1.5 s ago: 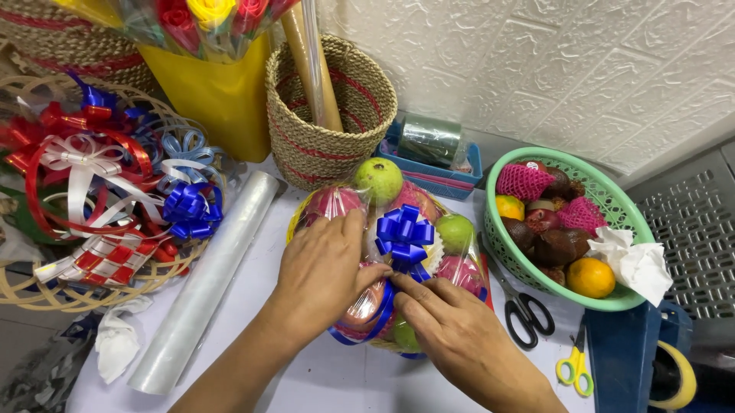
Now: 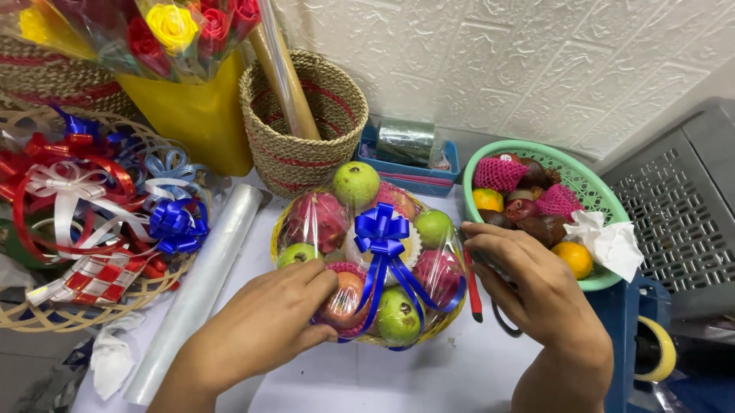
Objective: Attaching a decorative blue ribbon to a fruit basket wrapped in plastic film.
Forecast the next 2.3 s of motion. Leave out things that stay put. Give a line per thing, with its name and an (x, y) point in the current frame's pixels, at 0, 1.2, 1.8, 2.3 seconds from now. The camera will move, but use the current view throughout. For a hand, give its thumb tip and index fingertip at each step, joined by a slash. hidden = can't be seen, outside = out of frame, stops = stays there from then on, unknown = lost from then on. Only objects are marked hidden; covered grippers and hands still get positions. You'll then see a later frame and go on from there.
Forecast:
left hand: (333, 342)/(324, 304) (268, 258)/(269, 237) (254, 241)/(290, 212) (245, 241)/(288, 208)
right hand: (473, 268)/(468, 247) (453, 203)/(430, 186) (466, 192)/(411, 197) (468, 188)/(405, 193)

